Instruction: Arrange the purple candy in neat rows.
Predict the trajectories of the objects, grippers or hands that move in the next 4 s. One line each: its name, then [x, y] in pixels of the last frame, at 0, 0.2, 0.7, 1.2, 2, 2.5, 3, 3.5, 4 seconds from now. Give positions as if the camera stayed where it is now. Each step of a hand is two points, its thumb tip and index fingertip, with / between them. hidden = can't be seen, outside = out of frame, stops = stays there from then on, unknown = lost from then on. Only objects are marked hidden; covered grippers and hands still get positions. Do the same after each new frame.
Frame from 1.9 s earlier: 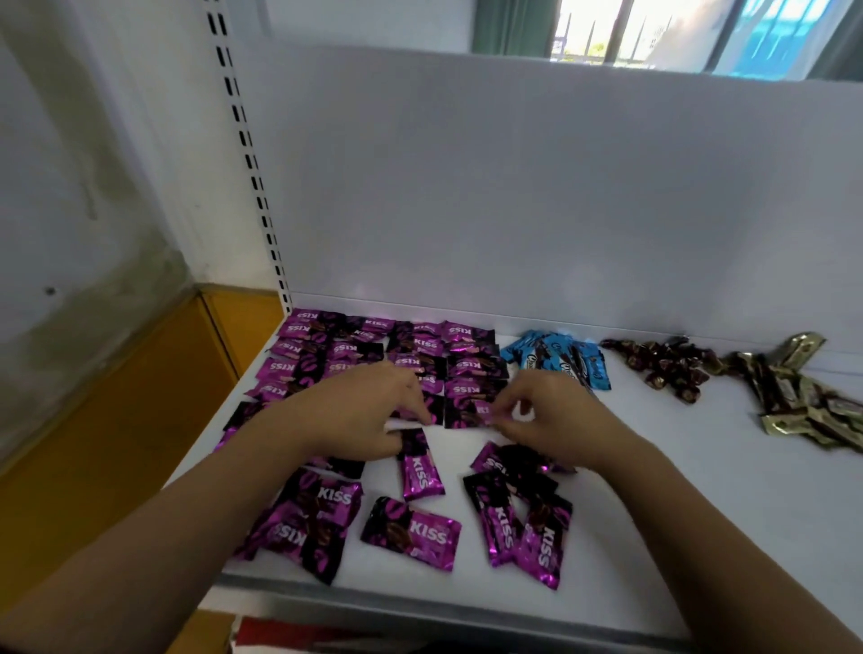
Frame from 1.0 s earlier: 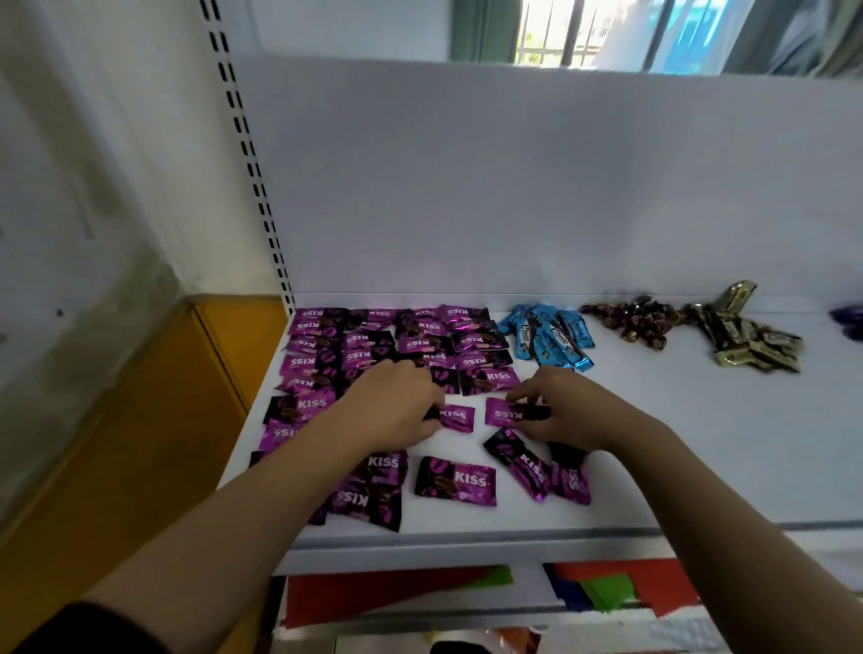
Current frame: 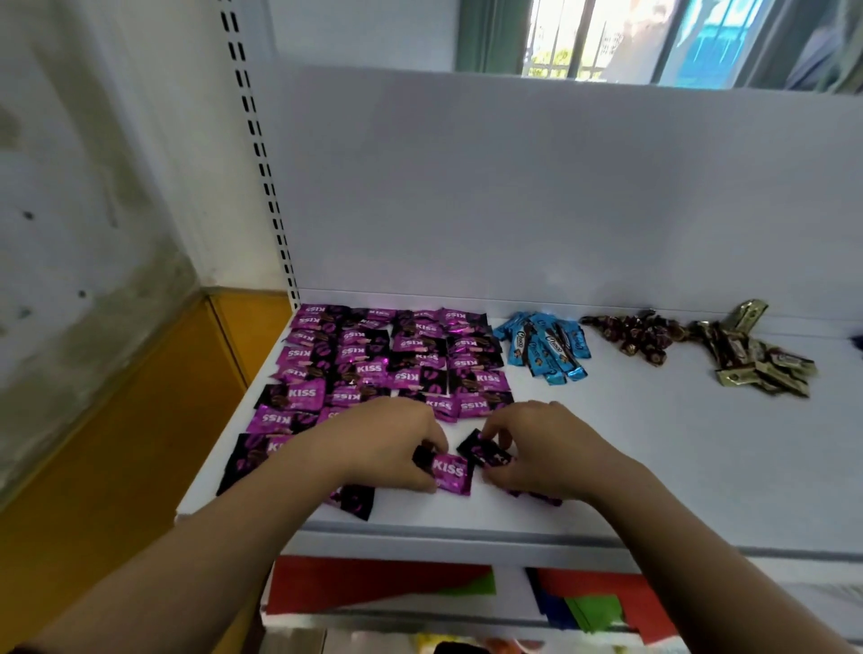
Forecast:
purple KISS candy packet: [445, 468] [444, 445] [438, 430] [436, 429] [429, 430] stops
purple KISS candy packet: [485, 450] [481, 436] [474, 410] [479, 431] stops
purple KISS candy packet: [543, 496] [543, 496] [543, 496] [543, 496] [512, 491] [440, 471] [437, 465] [426, 463] [426, 463]
purple KISS candy packet: hidden hidden hidden hidden [554, 474] [495, 466] [483, 464] stops
left hand: [443, 481]/[453, 444] [443, 455]/[449, 422] [439, 438]/[440, 412] [456, 434]/[456, 405] [495, 494]/[496, 488] [437, 477]/[446, 455] [433, 471]/[439, 447] [434, 417]/[415, 376] [443, 385]/[431, 345]
right hand: [476, 469]/[475, 434] [476, 449]/[469, 426] [479, 433]/[473, 403] [523, 412]/[498, 400] [562, 488]/[548, 469] [496, 479]/[483, 462] [495, 471]/[484, 455] [460, 437]/[473, 390] [464, 380]/[477, 349]

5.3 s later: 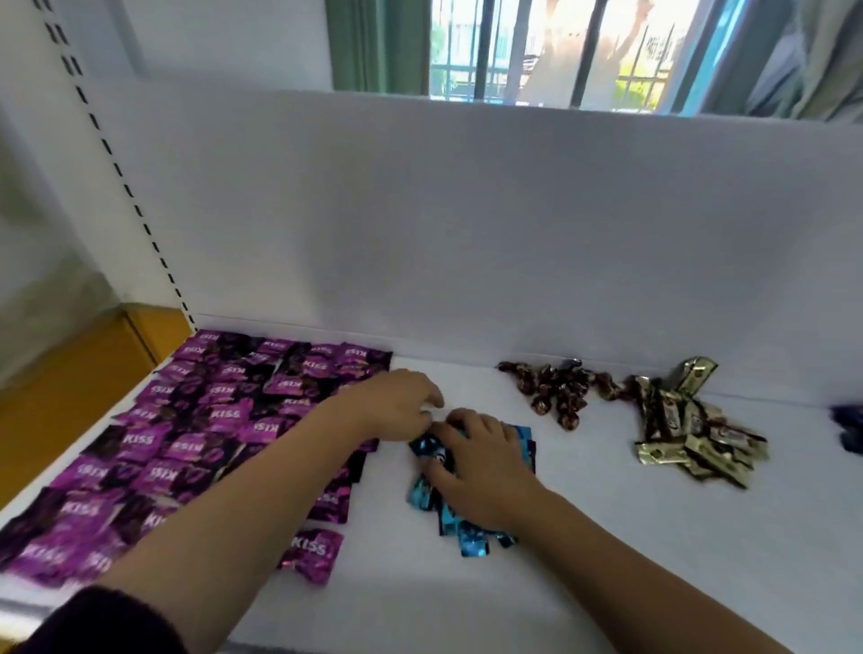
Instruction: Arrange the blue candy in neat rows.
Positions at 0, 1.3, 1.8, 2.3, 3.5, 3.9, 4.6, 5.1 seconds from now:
pile of blue Choco candies: [472, 492] [488, 565] stops
blue Choco candy bar: hidden [444, 398] [439, 370] [441, 364] [423, 361] stops
blue Choco candy bar: hidden [479, 423] [459, 375] [459, 368] [473, 368] stops
blue Choco candy bar: hidden hidden hidden hidden [430, 426] [440, 408] [435, 378] [436, 376]
blue Choco candy bar: hidden hidden hidden hidden [466, 432] [466, 414] [461, 382] [461, 378]
left hand: [431, 413]/[445, 396] [445, 406]/[444, 385] [421, 369]/[429, 375] [423, 367]/[430, 365] [432, 424]/[444, 398] [429, 405]/[431, 410] [420, 376]/[423, 377] [438, 389]/[439, 384]
right hand: [426, 456]/[426, 422] [474, 410]/[473, 389] [479, 375]/[472, 374] [479, 383]/[473, 377] [486, 422]/[490, 429] [477, 416]/[468, 406] [478, 390]/[469, 381] [473, 390]/[470, 392]

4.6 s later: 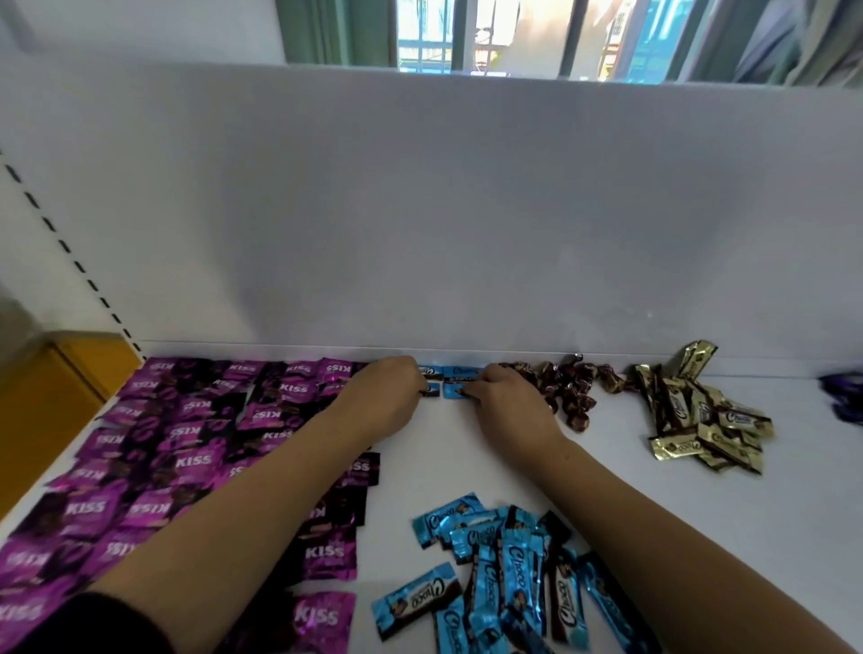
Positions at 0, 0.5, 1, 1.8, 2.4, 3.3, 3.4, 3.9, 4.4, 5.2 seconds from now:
blue Choco candy bar: [446, 518] [446, 518] [448, 522] [442, 452] [434, 416] [412, 402] stops
blue Choco candy bar: hidden hidden [508, 525] [487, 445] [462, 410] [470, 405] stops
blue Choco candy bar: hidden hidden hidden [458, 533] [458, 533] [458, 533] [472, 516] [449, 479] [448, 446] [438, 419]
blue Choco candy bar: hidden hidden hidden [489, 490] [489, 490] [489, 490] [493, 485] [496, 453] [469, 429] [458, 417]
left hand: [412, 387]/[415, 386] [436, 402]/[435, 394] [463, 526]/[454, 510] [443, 446]/[444, 413] [427, 412]/[430, 413] [484, 502]/[454, 488] [489, 541]/[460, 508] [428, 481]/[441, 460] [443, 446]/[440, 438] [432, 434]/[429, 431]
right hand: [476, 396]/[465, 386] [475, 400]/[470, 401] [517, 521]/[506, 514] [504, 411]/[503, 415] [472, 418]/[468, 408] [492, 466]/[467, 456] [496, 499]/[477, 480] [494, 451]/[495, 448] [475, 434]/[461, 424] [481, 431]/[464, 419]

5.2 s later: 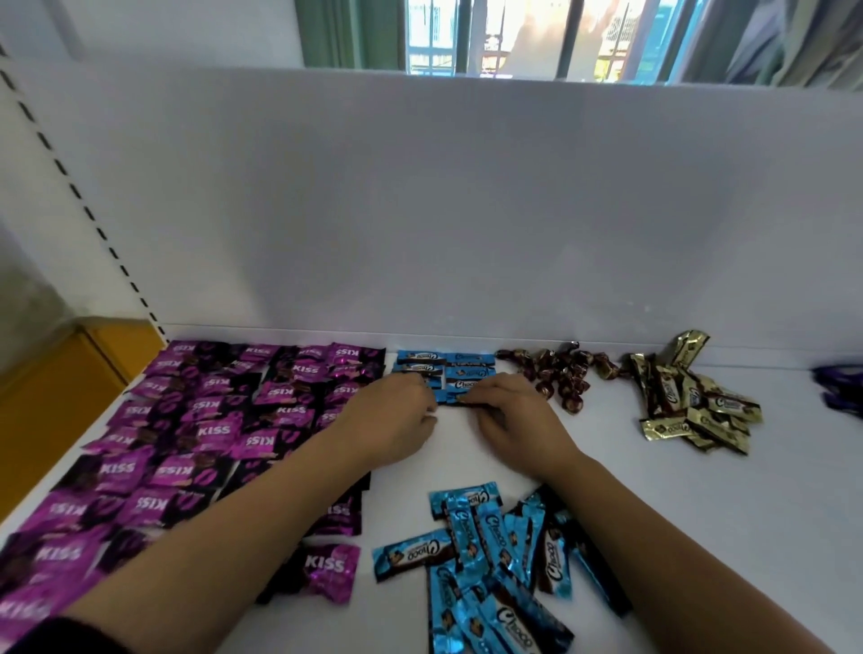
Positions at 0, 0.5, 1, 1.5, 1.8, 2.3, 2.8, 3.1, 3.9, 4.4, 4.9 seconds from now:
blue Choco candy bar: [438, 396] [419, 397] stops
blue Choco candy bar: [464, 499] [471, 497] [447, 458] [442, 441] [439, 418] [434, 413] [423, 417] stops
blue Choco candy bar: hidden [497, 531] [513, 445] [480, 431] [463, 417] [461, 413] [464, 416] [474, 417] stops
blue Choco candy bar: [464, 533] [464, 533] [440, 485] [428, 487] [428, 487] [428, 487] [428, 490] [433, 480] [432, 442] stops
blue Choco candy bar: hidden hidden [475, 544] [475, 544] [475, 544] [475, 544] [475, 544] [473, 543] [475, 434] stops
blue Choco candy bar: [413, 553] [413, 553] [413, 553] [413, 553] [413, 553] [413, 553] [413, 553] [413, 553] [413, 553] [413, 553] [431, 512]
left hand: [434, 412]/[431, 411] [472, 516]/[457, 488] [437, 447]/[439, 441] [440, 444]/[450, 425] [428, 412]/[437, 418] [430, 417]/[436, 414] [428, 487]/[444, 466] [434, 481]/[443, 464] [428, 437]/[431, 428] [441, 462]/[427, 451] [430, 513]/[436, 492]
right hand: [480, 412]/[464, 400] [481, 566]/[506, 516] [499, 424]/[489, 432] [485, 431]/[468, 418] [479, 427]/[468, 417] [483, 426]/[470, 414] [489, 434]/[473, 424] [484, 537]/[453, 509] [483, 438]/[470, 426] [490, 449]/[504, 451] [484, 563]/[529, 525]

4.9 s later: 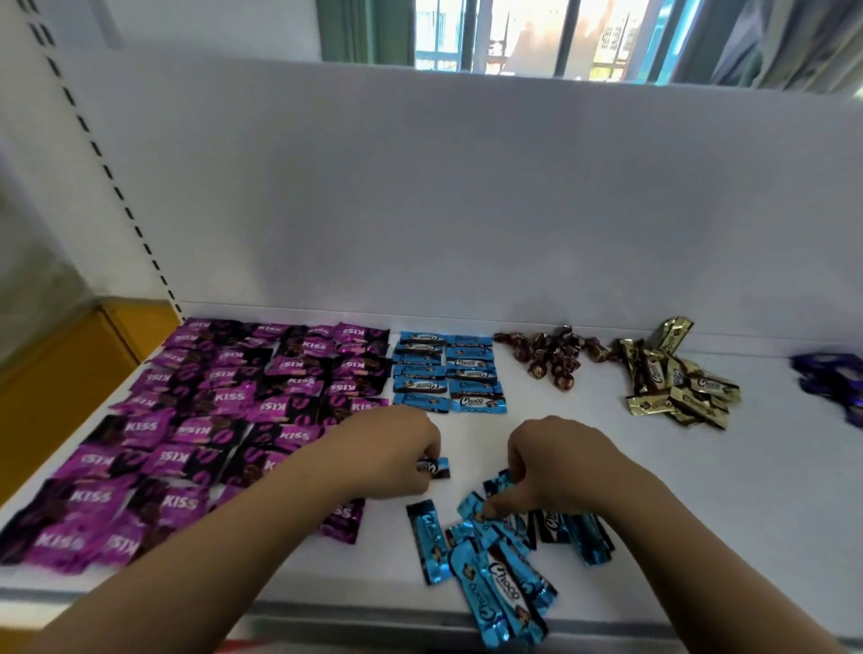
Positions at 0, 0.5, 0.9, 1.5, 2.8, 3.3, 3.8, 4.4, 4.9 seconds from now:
blue Choco candy bar: [431, 467] [436, 434] [431, 422] [428, 416] [424, 425] stops
blue Choco candy bar: [475, 510] [472, 507] [477, 423] stops
blue Choco candy bar: [429, 542] [429, 542] [429, 542] [429, 542] [427, 441] [425, 437] [424, 449] stops
blue Choco candy bar: [479, 593] [479, 593] [479, 593] [479, 593] [479, 593] [479, 593] [473, 579] [467, 574] [448, 538]
blue Choco candy bar: [511, 592] [511, 592] [511, 592] [511, 592] [511, 592] [511, 592] [501, 589] [502, 568] [480, 453]
left hand: [430, 471]/[435, 455] [440, 434]/[448, 420] [433, 424]/[443, 412] [435, 426]/[443, 412] [428, 444]/[430, 433] [435, 443]/[433, 430] [487, 606]/[511, 535] [477, 583]/[461, 552] [469, 543]/[461, 535]
right hand: [479, 512]/[520, 483] [465, 524]/[479, 510] [475, 425]/[471, 414] [473, 421]/[463, 413] [471, 430]/[468, 426] [490, 424]/[494, 420] [500, 621]/[516, 572] [507, 573]/[512, 576] [485, 446]/[479, 448]

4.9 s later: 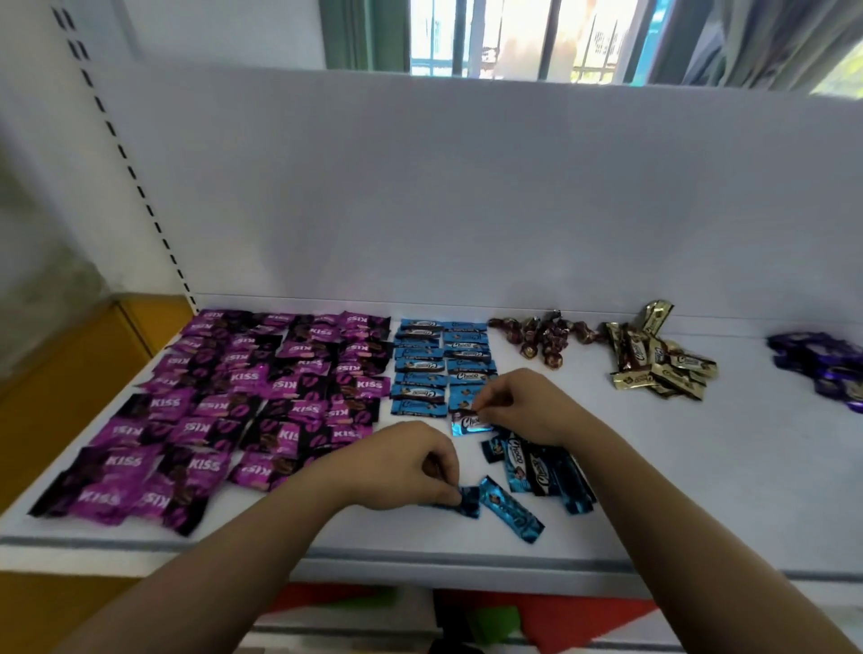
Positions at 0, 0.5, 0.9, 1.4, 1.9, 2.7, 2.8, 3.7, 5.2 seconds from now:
blue Choco candy bar: [445, 485] [433, 426] [427, 421] stops
blue Choco candy bar: [460, 502] [460, 502] [460, 502] [460, 502] [433, 487] [422, 456] [420, 452] [409, 457] [409, 457]
blue Choco candy bar: [516, 463] [516, 463] [516, 463] [516, 463] [512, 441] [471, 451] [470, 446] hidden [475, 443]
blue Choco candy bar: [510, 508] [510, 508] [510, 508] [510, 508] [510, 508] [510, 508] [510, 508] [507, 514] [417, 459]
blue Choco candy bar: [494, 449] [494, 449] [494, 449] [494, 449] [494, 449] hidden hidden [515, 430] [476, 462]
left hand: [464, 493]/[457, 487] [438, 429]/[440, 410] [430, 421]/[436, 404] [442, 442]/[446, 417] [435, 485]/[440, 468] [422, 448]/[428, 433] [421, 444]/[426, 429] [504, 507]/[517, 468] [443, 458]/[439, 438]
right hand: [479, 414]/[473, 415] [475, 423]/[468, 408] [474, 423]/[466, 409] [498, 417]/[500, 413] [513, 449]/[527, 454] [475, 435]/[469, 429] [474, 436]/[468, 425] [529, 441]/[523, 417] [571, 413]/[546, 391]

